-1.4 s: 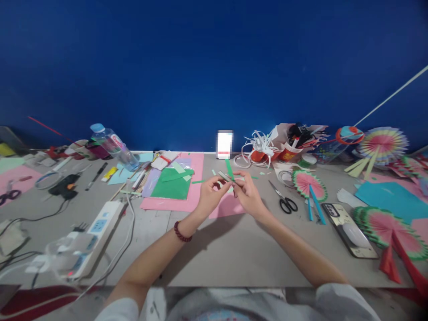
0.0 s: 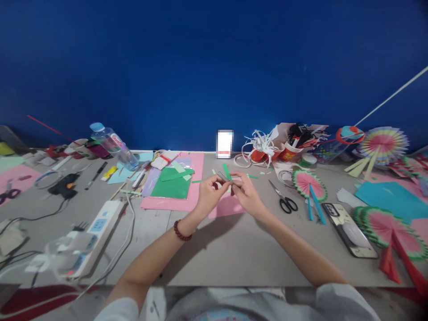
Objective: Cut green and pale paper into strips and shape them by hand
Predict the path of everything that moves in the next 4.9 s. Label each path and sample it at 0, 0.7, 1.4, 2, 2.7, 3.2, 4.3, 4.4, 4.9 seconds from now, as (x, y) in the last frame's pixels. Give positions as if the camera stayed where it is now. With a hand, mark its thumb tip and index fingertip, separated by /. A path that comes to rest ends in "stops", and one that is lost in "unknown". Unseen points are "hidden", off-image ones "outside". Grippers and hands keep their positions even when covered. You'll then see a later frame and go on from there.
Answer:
left hand: (231, 182)/(228, 186) (226, 174)/(225, 186) (229, 180)/(225, 185) (224, 172)/(224, 184) (228, 178)/(223, 183) stops

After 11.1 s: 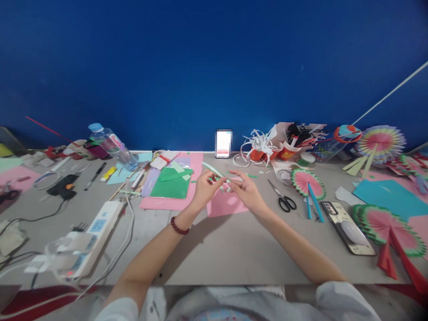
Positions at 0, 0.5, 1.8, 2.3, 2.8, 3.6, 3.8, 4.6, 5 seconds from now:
green and pale paper strip: (219, 174) (220, 175) (231, 191) (236, 195) (239, 183) (227, 197) (228, 192) (217, 178) (220, 177)
black-handled scissors: (283, 199) (283, 199) (283, 199) (283, 199) (283, 199) (283, 199) (283, 199) (283, 199) (271, 197)
left hand: (226, 178)/(221, 182) (212, 169)/(207, 164) (230, 194)/(229, 202) (228, 210)/(241, 206) (227, 215)/(240, 192) (231, 198)/(226, 204) (229, 191)/(229, 196) (222, 177)/(220, 173) (221, 176)/(217, 177)
right hand: (229, 183)/(228, 173) (232, 182)/(230, 172) (239, 189)/(231, 172) (248, 186)/(235, 169) (246, 176)/(234, 165) (236, 193)/(228, 179) (253, 179)/(248, 171) (286, 202)/(287, 201) (273, 199)/(272, 197)

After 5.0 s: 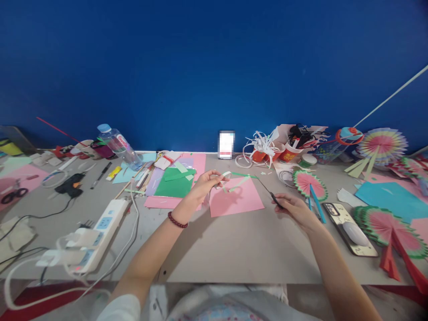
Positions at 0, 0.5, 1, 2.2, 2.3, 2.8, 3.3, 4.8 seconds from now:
green and pale paper strip: (223, 177) (217, 174) (218, 174) (224, 179) (225, 180) (226, 188) stops
black-handled scissors: (274, 196) (242, 181) (238, 194) stops
left hand: (224, 176)/(220, 177) (219, 170)/(218, 177) (216, 169)/(217, 180) (223, 183)/(218, 191) (223, 185)/(218, 193) (226, 192)/(218, 197) stops
right hand: (275, 199)/(274, 198) (251, 182)/(240, 189) (248, 195)/(236, 205) (245, 200)/(234, 205) (245, 201)/(233, 206) (245, 204)/(233, 204) stops

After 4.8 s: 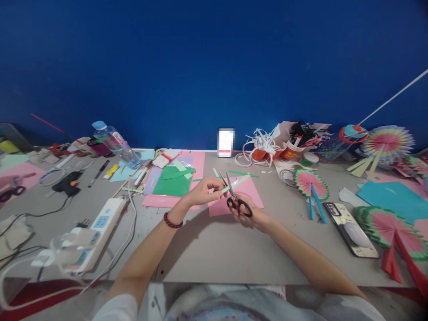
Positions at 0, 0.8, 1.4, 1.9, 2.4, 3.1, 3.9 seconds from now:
green and pale paper strip: (225, 190) (226, 188) (228, 191) (217, 178) (215, 174) (218, 177) (228, 178)
black-handled scissors: (233, 197) (239, 195) (248, 184) (254, 181) (283, 190) (280, 189) (280, 192)
left hand: (224, 194)/(215, 198) (226, 192)/(215, 196) (227, 195)/(222, 202) (219, 178)/(220, 185) (218, 173)/(216, 176) (221, 173)/(215, 174) (228, 179)/(224, 179)
right hand: (242, 206)/(231, 206) (249, 201)/(235, 204) (239, 192)/(245, 186) (255, 187)/(257, 181) (283, 195)/(285, 195) (278, 190)/(282, 190) (228, 176)/(225, 173)

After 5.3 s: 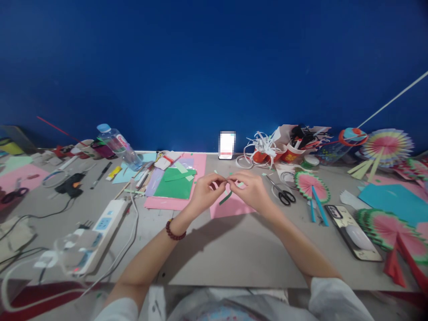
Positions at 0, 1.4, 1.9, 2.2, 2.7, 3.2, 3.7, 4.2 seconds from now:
green and pale paper strip: (227, 191) (218, 168) (199, 160) (195, 158) (194, 158) (199, 162) (216, 171) (229, 180)
white tape backing strip: hidden (236, 166) (258, 157) (296, 143) (263, 141) hidden hidden hidden
left hand: (225, 183)/(228, 186) (213, 171)/(210, 174) (187, 161)/(189, 162) (185, 159)/(187, 160) (186, 159)/(187, 161) (194, 161)/(192, 164) (210, 169)/(208, 174) (217, 175)/(220, 180)
right hand: (230, 181)/(225, 183) (242, 164)/(245, 167) (271, 156)/(275, 156) (310, 148)/(313, 147) (264, 148)/(262, 148) (264, 148)/(264, 142) (225, 179)/(226, 171) (231, 176)/(232, 177)

